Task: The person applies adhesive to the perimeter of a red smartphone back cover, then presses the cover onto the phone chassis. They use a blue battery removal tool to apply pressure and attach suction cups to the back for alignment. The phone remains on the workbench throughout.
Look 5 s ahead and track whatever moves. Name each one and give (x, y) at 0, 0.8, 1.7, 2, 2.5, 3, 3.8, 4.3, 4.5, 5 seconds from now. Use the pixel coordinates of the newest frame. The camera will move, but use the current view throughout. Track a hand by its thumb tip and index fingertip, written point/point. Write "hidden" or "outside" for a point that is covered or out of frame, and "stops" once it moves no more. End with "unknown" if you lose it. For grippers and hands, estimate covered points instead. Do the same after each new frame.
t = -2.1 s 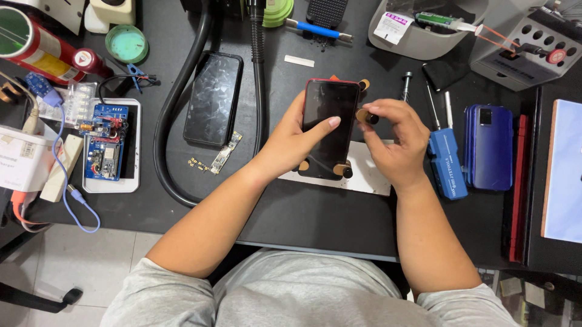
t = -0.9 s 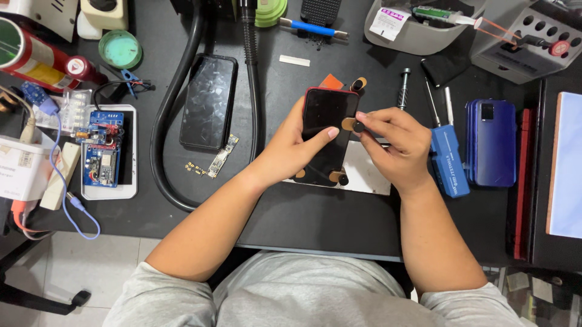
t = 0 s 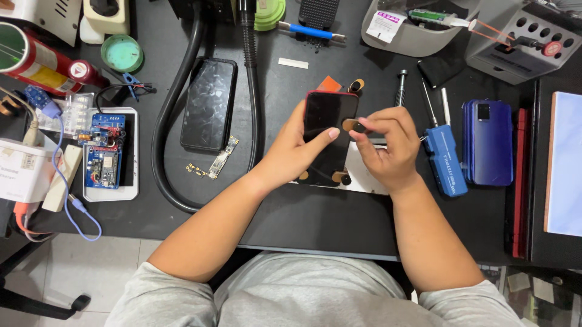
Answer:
red smartphone: (326, 138) (329, 138) (332, 152) (346, 119) (304, 94) (308, 99) (310, 100) (313, 103) stops
gold screw clamp with black knob: (303, 175) (303, 176) (308, 123) (310, 106) (311, 48) (327, 59) (334, 62) (339, 67) stops
gold screw clamp with black knob: (341, 178) (342, 179) (326, 197) (325, 151) (266, 73) (276, 72) (281, 69) (286, 71) stops
gold screw clamp with black knob: (353, 125) (354, 126) (360, 158) (378, 133) (298, 131) (295, 133) (293, 133) (295, 135) stops
gold screw clamp with black knob: hidden hidden hidden hidden (345, 113) (347, 111) (348, 128) (345, 133) stops
left hand: (334, 132)/(330, 98) (335, 131)/(332, 100) (339, 157)/(340, 124) (293, 96)/(325, 103) (308, 109)/(300, 77) (307, 110)/(304, 79) (296, 103)/(302, 74) (299, 106)/(305, 76) (300, 106)/(305, 77) (301, 107)/(308, 80)
right hand: (350, 129)/(364, 121) (353, 130)/(359, 118) (358, 128)/(350, 116) (382, 106)/(371, 105) (356, 116)/(355, 116) (347, 116)/(349, 103) (351, 133)/(355, 119) (350, 138)/(352, 123) stops

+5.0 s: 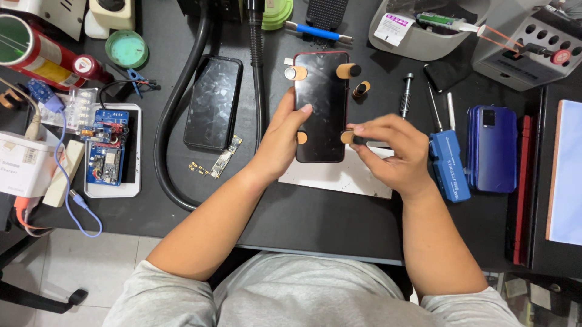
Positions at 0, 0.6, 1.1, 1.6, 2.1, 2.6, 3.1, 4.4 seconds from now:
red smartphone: (321, 107) (322, 107) (319, 105) (320, 107) (321, 110) (322, 116) (323, 109) (314, 140)
gold screw clamp with black knob: (348, 71) (346, 70) (344, 68) (344, 71) (346, 76) (353, 85) (349, 73) (280, 136)
gold screw clamp with black knob: (296, 73) (295, 73) (292, 71) (293, 74) (297, 77) (302, 78) (297, 77) (277, 110)
gold screw clamp with black knob: (301, 138) (302, 137) hidden hidden hidden (299, 142) (305, 140) (336, 133)
gold screw clamp with black knob: (351, 137) (352, 136) (347, 136) (344, 138) (343, 142) (340, 148) (347, 139) (349, 163)
left hand: (306, 108)/(313, 81) (306, 107)/(315, 85) (320, 115)/(316, 83) (324, 120)/(316, 86) (325, 122)/(314, 83) (313, 113)/(319, 88) (316, 112)/(319, 88) (325, 162)/(309, 125)
right hand: (354, 144)/(357, 129) (348, 143)/(356, 129) (352, 143)/(354, 128) (352, 144)/(352, 130) (351, 146)/(351, 133) (349, 153)/(349, 141) (347, 145)/(352, 133) (346, 162)/(369, 152)

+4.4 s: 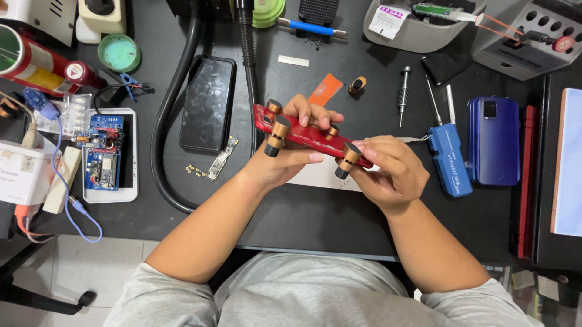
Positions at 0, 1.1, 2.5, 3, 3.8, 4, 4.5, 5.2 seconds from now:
red smartphone: (311, 138) (305, 143) (324, 96) (307, 130) (307, 135) (306, 132) (319, 112) (311, 92)
gold screw clamp with black knob: (276, 135) (260, 155) (327, 77) (285, 149) (273, 156) (279, 149) (316, 109) (322, 50)
gold screw clamp with black knob: (272, 109) (275, 106) (278, 91) (274, 98) (272, 101) (273, 97) (277, 97) (273, 77)
gold screw clamp with black knob: (333, 131) (341, 128) (322, 127) (335, 114) (336, 115) (334, 115) (320, 123) (303, 132)
gold screw clamp with black knob: (347, 161) (336, 177) (369, 130) (351, 159) (343, 164) (346, 160) (364, 137) (349, 114)
left hand: (323, 160)/(305, 123) (302, 181)/(316, 119) (330, 154)/(319, 85) (331, 154)/(321, 103) (335, 172)/(325, 113) (338, 165)/(322, 115) (334, 133)/(331, 101) (330, 131)/(299, 72)
right hand: (344, 159)/(367, 149) (341, 174)/(353, 174) (351, 137)/(360, 134) (349, 139)/(355, 131) (339, 146)/(347, 137) (345, 142)/(351, 134) (349, 134)/(358, 129) (361, 122)/(357, 109)

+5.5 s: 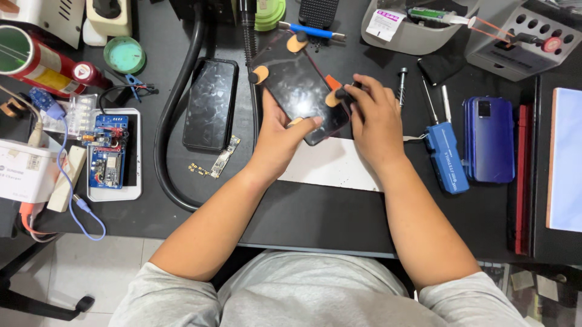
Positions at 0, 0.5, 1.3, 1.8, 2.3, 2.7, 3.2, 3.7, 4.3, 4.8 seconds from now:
red smartphone: (301, 89) (290, 82) (281, 79) (285, 82) (289, 84) (290, 85) (290, 84) (290, 86) stops
gold screw clamp with black knob: (297, 42) (278, 35) (264, 33) (272, 37) (279, 40) (278, 41) (283, 43) (282, 45) (283, 47) (278, 47)
gold screw clamp with black knob: (258, 74) (245, 77) (236, 78) (242, 83) (246, 85) stops
gold screw clamp with black knob: (295, 123) (291, 116) (287, 113) (293, 118) (297, 122) (296, 124) stops
gold screw clamp with black knob: (336, 96) (325, 84) (318, 76) (325, 83) (330, 86) (328, 89) (332, 91) (330, 90) (332, 93) (327, 91)
gold screw clamp with black knob: (358, 86) (361, 88) (340, 113) (333, 119) (332, 124) stops
left hand: (319, 120)/(292, 72) (312, 110)/(278, 67) (309, 104)/(273, 66) (314, 109)/(273, 67) (323, 114)/(281, 70) (324, 118)/(280, 71) (323, 118)/(281, 74) stops
right hand: (353, 106)/(349, 84) (362, 96)/(364, 84) (333, 123)/(343, 109) (332, 126)/(337, 118) (331, 129)/(340, 118) (327, 134)/(341, 123) (331, 134)/(344, 122) (328, 133)/(340, 124) (331, 137)/(343, 123) (328, 134)/(336, 123)

